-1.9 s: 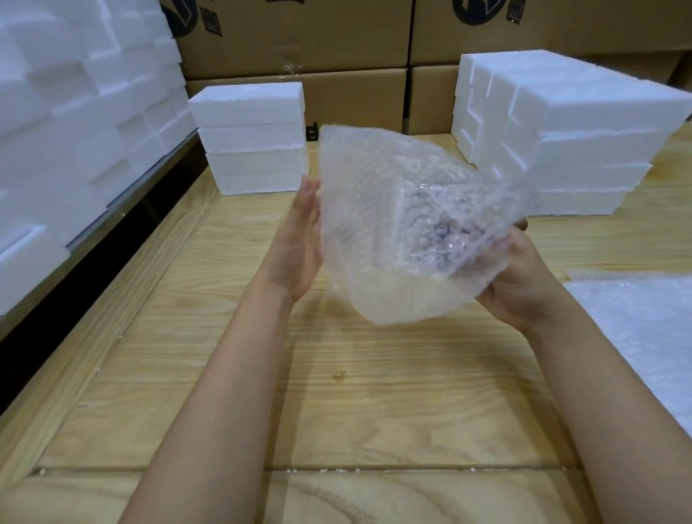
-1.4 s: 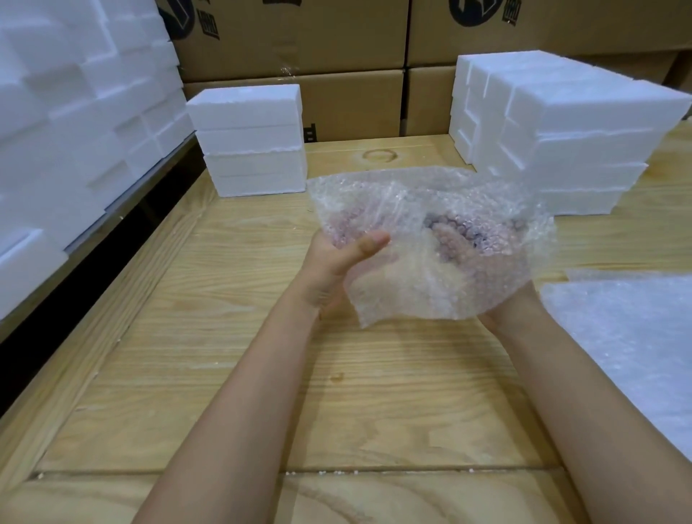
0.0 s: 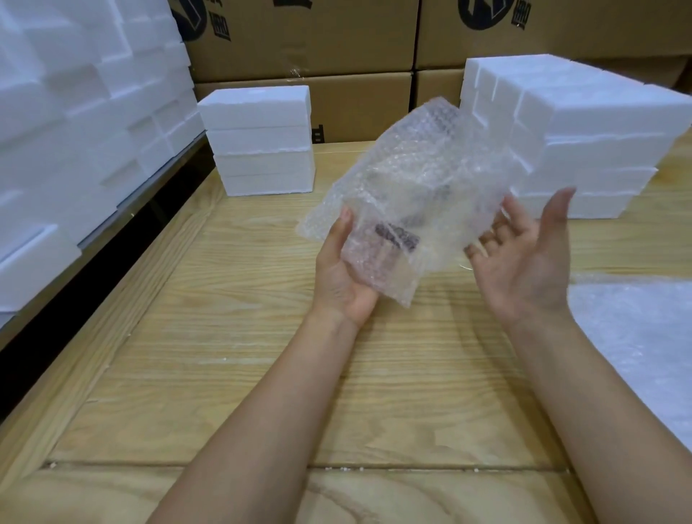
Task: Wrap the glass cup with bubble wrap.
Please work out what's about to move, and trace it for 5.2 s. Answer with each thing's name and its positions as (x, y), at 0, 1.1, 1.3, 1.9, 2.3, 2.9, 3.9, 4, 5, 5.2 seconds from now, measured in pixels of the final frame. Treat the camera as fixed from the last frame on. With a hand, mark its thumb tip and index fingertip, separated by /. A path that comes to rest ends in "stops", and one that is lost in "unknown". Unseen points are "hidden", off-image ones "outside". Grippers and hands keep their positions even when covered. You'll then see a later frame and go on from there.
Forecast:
bubble wrap sheet: (411, 194) (441, 232) (441, 237) (422, 273) (424, 265) (430, 249) (418, 259) (428, 259) (413, 270) (411, 267)
glass cup with wooden handle: (373, 221) (407, 275) (412, 280) (417, 287) (422, 280) (429, 260) (417, 267) (427, 266) (410, 273) (408, 272)
left hand: (374, 206)/(388, 193) (405, 305)/(406, 254) (414, 305)/(412, 250) (430, 284)/(417, 239) (443, 267)/(431, 219) (436, 267)/(412, 211) (398, 261)/(419, 226) (418, 260)/(431, 225) (431, 303)/(397, 248) (433, 281)/(396, 223)
right hand: (565, 176)/(490, 186) (487, 202)/(480, 205) (484, 200)/(489, 202) (400, 268)/(399, 248) (433, 266)/(410, 238) (448, 247)/(436, 214) (415, 247)/(416, 231) (436, 248)/(432, 232) (437, 255)/(433, 262) (447, 250)/(441, 256)

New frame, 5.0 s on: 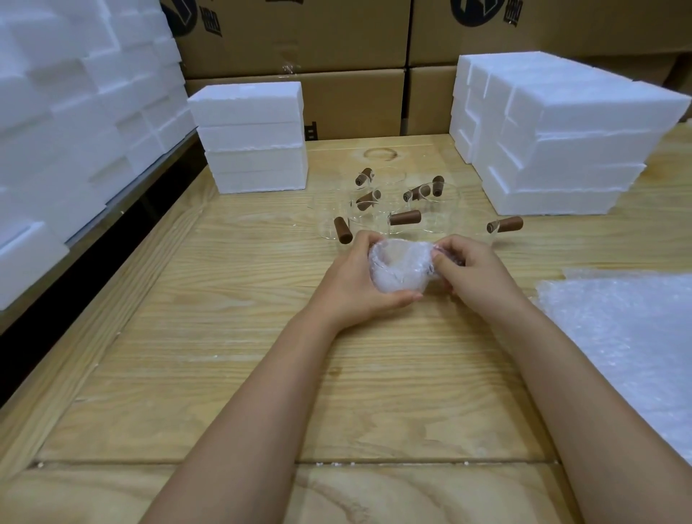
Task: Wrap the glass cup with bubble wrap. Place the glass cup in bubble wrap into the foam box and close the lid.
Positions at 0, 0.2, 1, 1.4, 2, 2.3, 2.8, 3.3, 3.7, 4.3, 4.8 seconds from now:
bubble wrap sheet: (404, 266) (402, 263) (395, 255) stops
white foam box base: (610, 109) (610, 109) (610, 109) (519, 122) (350, 146) (245, 161) (215, 226) (246, 218) (368, 284) (405, 354) (407, 346)
white foam box lid: (595, 149) (595, 149) (595, 149) (520, 163) (362, 192) (251, 213) (228, 280) (218, 272) stops
left hand: (423, 299)/(389, 244) (424, 277)/(388, 219) unknown

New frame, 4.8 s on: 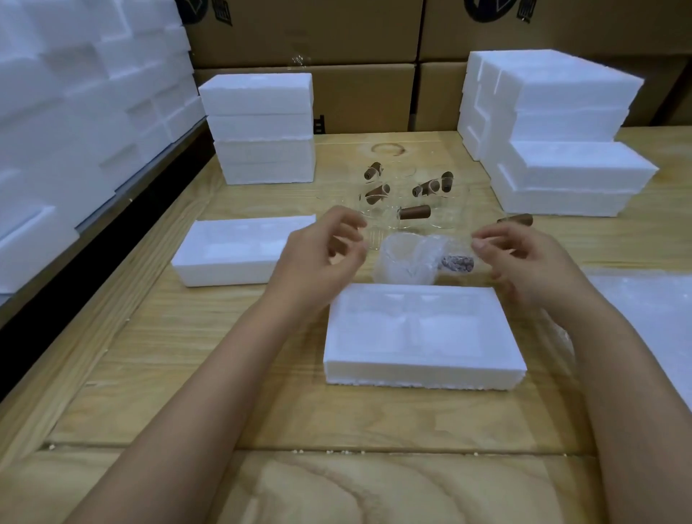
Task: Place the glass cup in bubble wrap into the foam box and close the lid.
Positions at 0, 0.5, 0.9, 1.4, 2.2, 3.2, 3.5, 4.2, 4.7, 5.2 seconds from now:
bubble wrap sheet: (416, 259) (416, 233) (406, 230) (400, 240) (379, 252) (383, 272) (384, 274) stops
glass cup with wooden handle: (409, 261) (409, 236) (400, 234) (394, 244) (372, 257) (377, 277) (379, 276) stops
white foam box lid: (240, 251) (240, 251) (240, 251) (240, 251) (240, 251) (240, 251) (240, 251) (240, 251) (249, 257) (234, 177)
left hand: (369, 243)/(370, 230) (389, 232)/(399, 213) (365, 201)/(388, 182) (366, 212)/(390, 207) (357, 272)/(372, 202) (362, 295)/(367, 258) (361, 297)/(374, 264) (370, 289)/(377, 242) (208, 220)/(165, 200) (159, 184)/(161, 188)
right hand: (472, 237)/(472, 237) (454, 243)/(451, 230) (456, 220)/(459, 244) (453, 218)/(476, 246) (440, 246)/(439, 261) (422, 260)/(426, 270) (419, 271)/(424, 278) (413, 276)/(407, 267) (443, 238)/(430, 211) (461, 210)/(438, 198)

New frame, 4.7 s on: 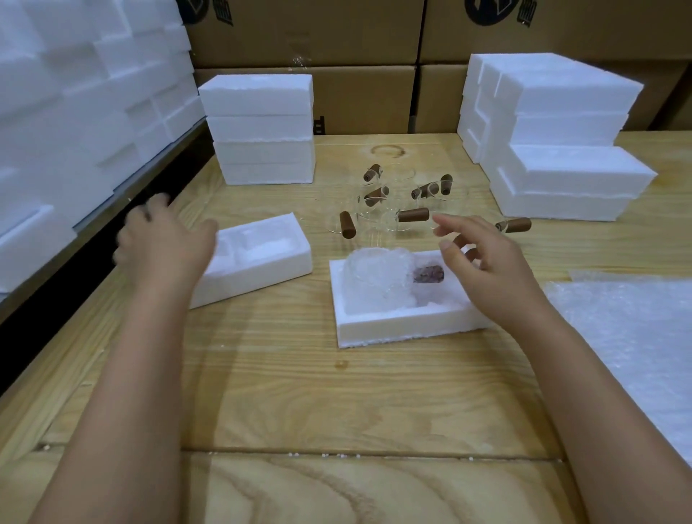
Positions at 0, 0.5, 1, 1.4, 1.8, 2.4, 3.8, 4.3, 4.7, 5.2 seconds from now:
white foam box base: (411, 303) (411, 303) (411, 303) (411, 303) (411, 303) (424, 322) (417, 319) (414, 304) (397, 282) (332, 288)
white foam box lid: (247, 258) (233, 179) (422, 208) (417, 237) (419, 257) (423, 267) (417, 266) (413, 248) (398, 236) (334, 228)
left hand: (206, 221)/(163, 200) (157, 185)/(159, 189) (344, 228)/(328, 208) (369, 257)/(338, 201) (371, 291)/(357, 235) (374, 307)/(365, 248) (371, 338)/(356, 235) (359, 309)/(349, 219) (322, 209)/(351, 223) (255, 212)/(282, 178)
right hand: (441, 241)/(428, 214) (459, 214)/(436, 201) (565, 165)/(494, 171) (481, 226)/(465, 199) (475, 243)/(461, 213) (477, 255)/(467, 229) (480, 267)/(460, 228) (485, 225)/(461, 216) (468, 199)/(450, 233) (422, 213)/(403, 177)

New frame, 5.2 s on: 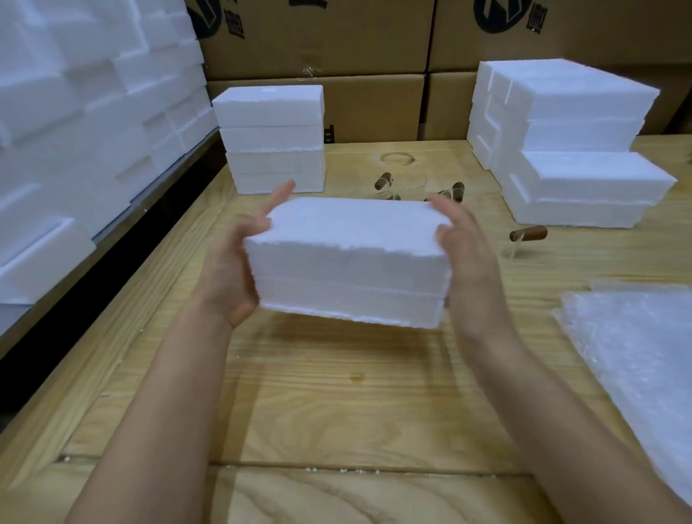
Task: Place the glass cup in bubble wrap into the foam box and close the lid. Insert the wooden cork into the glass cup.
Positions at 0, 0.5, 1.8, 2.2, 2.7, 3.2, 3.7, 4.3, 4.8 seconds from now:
white foam box base: (350, 300) (241, 299) (256, 203) (267, 205) stops
white foam box lid: (351, 240) (242, 250) (259, 170) (267, 171) stops
glass cup with wooden handle: (492, 243) (492, 243) (492, 243) (492, 243) (483, 248) (405, 263) (408, 251) stops
left hand: (272, 224)/(297, 189) (173, 247)/(191, 223) (205, 185)/(196, 200) (306, 231)/(307, 225) (375, 246)/(380, 240) (422, 289)/(408, 243) (431, 281)/(414, 219) (422, 272)/(411, 215) (407, 276)/(403, 220)
right hand: (440, 225)/(420, 188) (301, 241)/(316, 219) (292, 173)/(295, 154) (418, 238)/(411, 224) (497, 234)/(506, 225) (416, 244)/(431, 242) (465, 220)/(451, 240) (428, 210)/(443, 229) (378, 243)/(428, 229)

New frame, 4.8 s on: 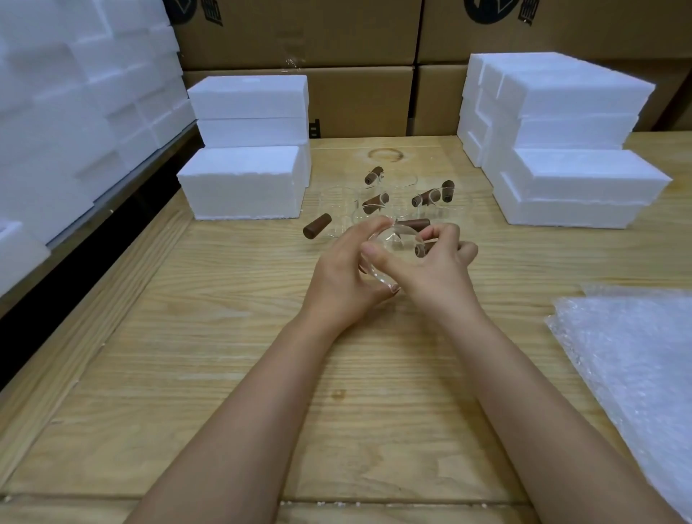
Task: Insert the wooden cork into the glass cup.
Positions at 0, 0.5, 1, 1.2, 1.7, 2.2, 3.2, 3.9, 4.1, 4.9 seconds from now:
glass cup with wooden handle: (389, 257) (383, 249) (394, 260) (394, 265) (382, 245) (393, 244) (397, 263) (385, 252) (391, 260) (392, 256)
left hand: (394, 282)/(389, 223) (402, 272)/(386, 221) (411, 283)/(394, 227) (408, 286)/(397, 229) (407, 269)/(381, 223) (416, 285)/(365, 180) (415, 283)/(402, 226) (410, 274)/(389, 222) (413, 283)/(395, 225) (408, 278)/(381, 225)
right hand: (361, 248)/(415, 231) (379, 277)/(399, 238) (409, 227)/(423, 254) (393, 227)/(416, 248) (440, 229)/(431, 219) (445, 212)/(442, 221) (380, 234)/(417, 232) (401, 269)/(398, 236) (415, 247)/(408, 245) (348, 282)/(395, 242)

